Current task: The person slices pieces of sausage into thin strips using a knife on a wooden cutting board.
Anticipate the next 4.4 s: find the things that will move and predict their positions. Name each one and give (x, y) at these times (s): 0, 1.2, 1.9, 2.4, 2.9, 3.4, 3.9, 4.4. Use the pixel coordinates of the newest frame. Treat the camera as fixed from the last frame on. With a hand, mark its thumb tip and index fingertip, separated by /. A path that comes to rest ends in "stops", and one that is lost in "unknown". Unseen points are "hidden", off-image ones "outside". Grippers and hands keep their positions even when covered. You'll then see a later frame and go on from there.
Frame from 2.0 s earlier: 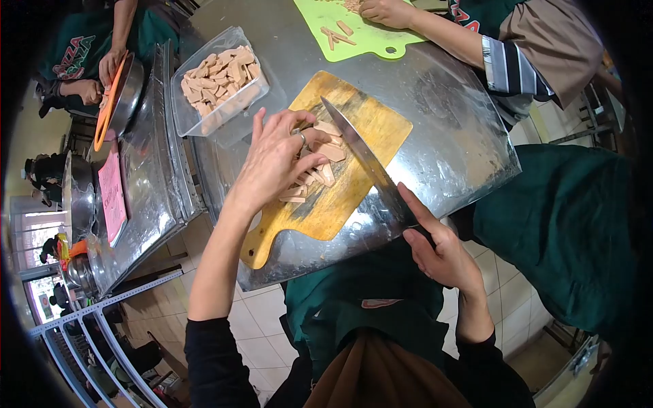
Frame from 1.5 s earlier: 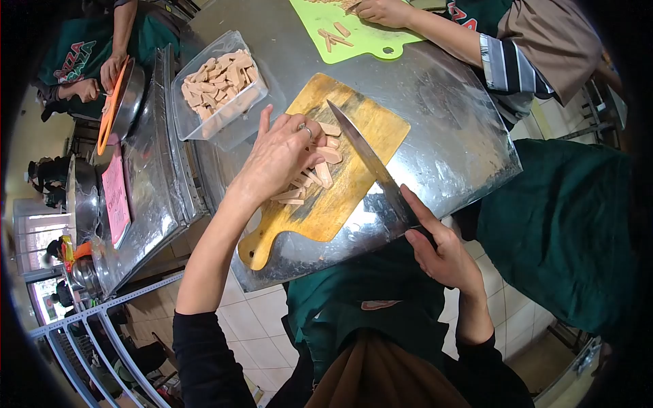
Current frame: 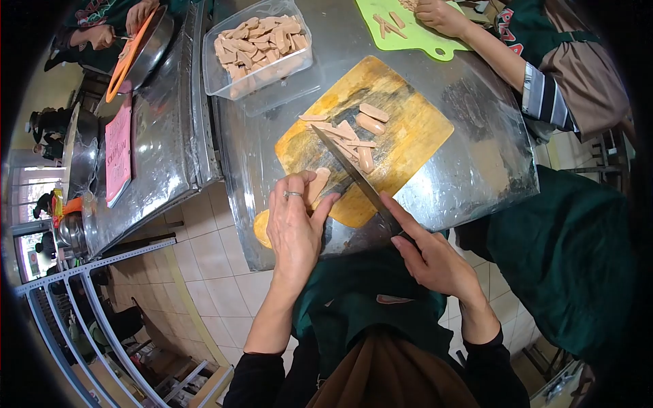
large kitchen knife: (367, 189) (363, 193) (365, 196) (359, 196) (353, 207) (347, 207) (341, 194) (344, 187)
left hand: (327, 196)/(308, 176) (316, 195)/(304, 182) (320, 188)/(307, 178) (322, 183)/(308, 172) (318, 180)/(314, 172) (316, 186)/(315, 177) (318, 183)/(314, 175) (317, 178)/(315, 173)
right hand: (398, 245)/(386, 195) (399, 250)/(388, 203) (395, 260)/(389, 210) (393, 260)/(385, 210) (387, 272)/(379, 223) (383, 264)/(371, 214) (375, 245)/(361, 198) (381, 248)/(369, 197)

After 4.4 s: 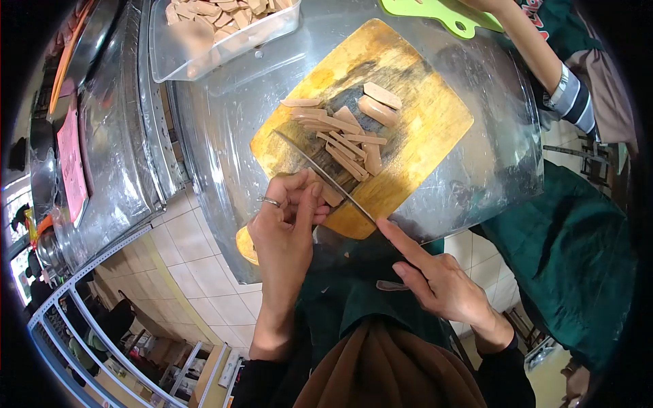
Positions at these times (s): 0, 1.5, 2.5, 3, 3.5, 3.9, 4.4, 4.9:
large kitchen knife: (350, 199) (338, 189) (346, 206) (341, 203) (319, 181) (311, 172) (329, 181) (366, 177)
right hand: (395, 271)/(385, 216) (383, 248)/(368, 192) (394, 273)/(380, 224) (386, 272)/(373, 220) (374, 250)/(351, 197) (367, 243)/(346, 191) (361, 214)/(343, 158) (395, 231)/(380, 174)

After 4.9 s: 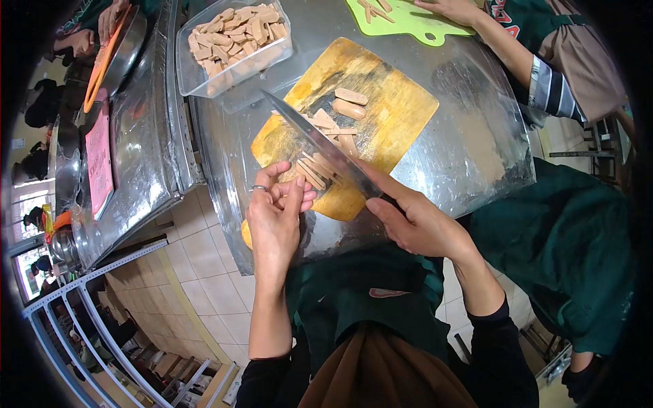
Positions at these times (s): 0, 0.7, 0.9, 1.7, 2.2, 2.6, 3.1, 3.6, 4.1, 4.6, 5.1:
large kitchen knife: (342, 163) (339, 197) (322, 186) (371, 162) (397, 157) (373, 202) (348, 186) (348, 192) (363, 193) (355, 200) (350, 200)
flat sausage slice: (324, 118) (324, 118) (324, 118) (324, 119) (323, 119) (324, 110) (288, 155) (299, 190) (303, 185) (308, 184) (309, 183)
left hand: (299, 175)/(290, 168) (304, 173)/(294, 168) (304, 174)/(295, 171) (292, 158)/(285, 147) (322, 125)/(307, 113) (315, 106)/(304, 102) (274, 166)/(264, 156) (283, 196)/(284, 188) (291, 178)/(282, 167) (303, 174)/(289, 169) (304, 175)/(293, 168)
right hand: (370, 209)/(355, 162) (380, 261)/(367, 210) (369, 248)/(347, 201) (411, 223)/(393, 168) (427, 229)/(416, 175) (418, 262)/(403, 214) (390, 233)/(370, 186) (395, 248)/(372, 203) (413, 256)/(394, 208) (401, 261)/(385, 214) (397, 263)/(379, 215)

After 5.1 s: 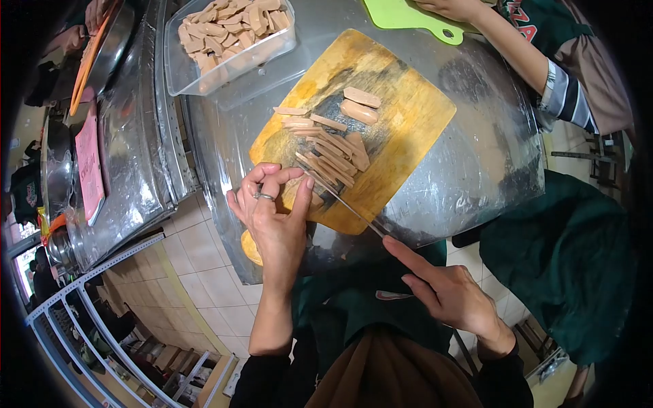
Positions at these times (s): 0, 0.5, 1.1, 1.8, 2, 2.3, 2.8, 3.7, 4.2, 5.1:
large kitchen knife: (360, 216) (358, 218) (357, 218) (350, 211) (340, 198) (339, 195) (350, 199) (335, 217) (331, 214) (315, 203)
flat sausage slice: (315, 195) (316, 196) (314, 195) (315, 194) (315, 191) (314, 191) (309, 191) (305, 195) stops
left hand: (309, 184)/(297, 177) (308, 187)/(298, 174) (308, 187)/(298, 175) (306, 185)/(297, 174) (306, 183)/(296, 172) (306, 180)/(297, 171) (294, 182)/(288, 170) (301, 200)/(284, 189) stops
right hand: (406, 282)/(392, 235) (404, 287)/(392, 234) (404, 286)/(387, 234) (399, 277)/(380, 225) (387, 260)/(370, 207) (384, 253)/(366, 201) (393, 257)/(374, 206) (387, 284)/(368, 236) (387, 281)/(359, 225) (366, 260)/(344, 216)

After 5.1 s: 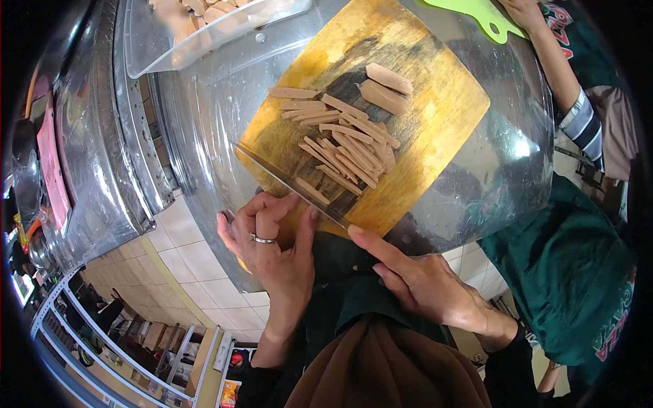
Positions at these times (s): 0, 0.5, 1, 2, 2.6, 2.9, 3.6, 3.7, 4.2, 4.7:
large kitchen knife: (324, 210) (349, 224) (351, 234) (346, 201) (339, 225) (334, 222) (323, 209) (331, 200) (376, 198) (408, 230)
flat sausage slice: (309, 204) (314, 203) (316, 207) (314, 207) (314, 208) (310, 205) (312, 206) (308, 203) (314, 177) hidden
pile of sausage strips: (344, 145) (344, 145) (344, 145) (347, 144) (345, 144) (345, 144) (348, 142) (348, 140) (344, 130) (351, 133)
left hand: (309, 212)/(292, 198) (306, 206)/(290, 195) (303, 207)/(290, 195) (307, 207)/(291, 197) (302, 206)/(287, 195) (302, 207)/(290, 197) (310, 207)/(295, 195) (309, 207)/(293, 196) (298, 173)/(268, 156) (355, 145)/(319, 51)
right hand: (382, 276)/(361, 230) (398, 292)/(385, 246) (400, 303)/(387, 257) (384, 264)/(369, 214) (384, 289)/(369, 247) (380, 287)/(365, 244) (363, 248)/(340, 194) (377, 246)/(354, 189) (410, 239)/(410, 194) (434, 259)/(447, 225)

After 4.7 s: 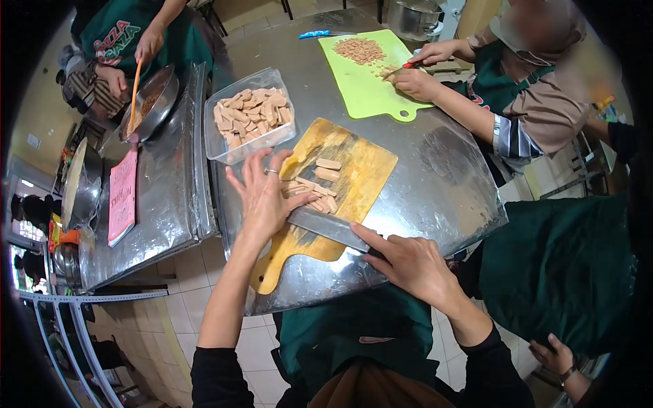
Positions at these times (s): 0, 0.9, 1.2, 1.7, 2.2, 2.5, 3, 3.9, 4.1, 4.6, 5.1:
large kitchen knife: (337, 231) (329, 244) (316, 242) (325, 229) (329, 245) (326, 248) (325, 256) (304, 219) (313, 220) (318, 236) (322, 242)
oblong sausage slice: (329, 163) (332, 158) (264, 152) (307, 231) (307, 232) (307, 231) (306, 240) (309, 232) stops
left hand: (313, 199)/(288, 153) (335, 154)/(324, 152) (260, 146)/(265, 147) (298, 235)/(291, 225) (308, 240)/(296, 225) (307, 242)/(297, 226) (305, 248)/(297, 230) (310, 243)/(300, 224) stops
right hand: (371, 260)/(358, 222) (360, 274)/(349, 242) (347, 276)/(334, 242) (359, 268)/(344, 228) (366, 294)/(350, 257) (366, 303)/(349, 262) (366, 317)/(344, 268) (335, 266)/(323, 224) (340, 260)/(329, 218) (350, 287)/(335, 244) (347, 291)/(335, 247)

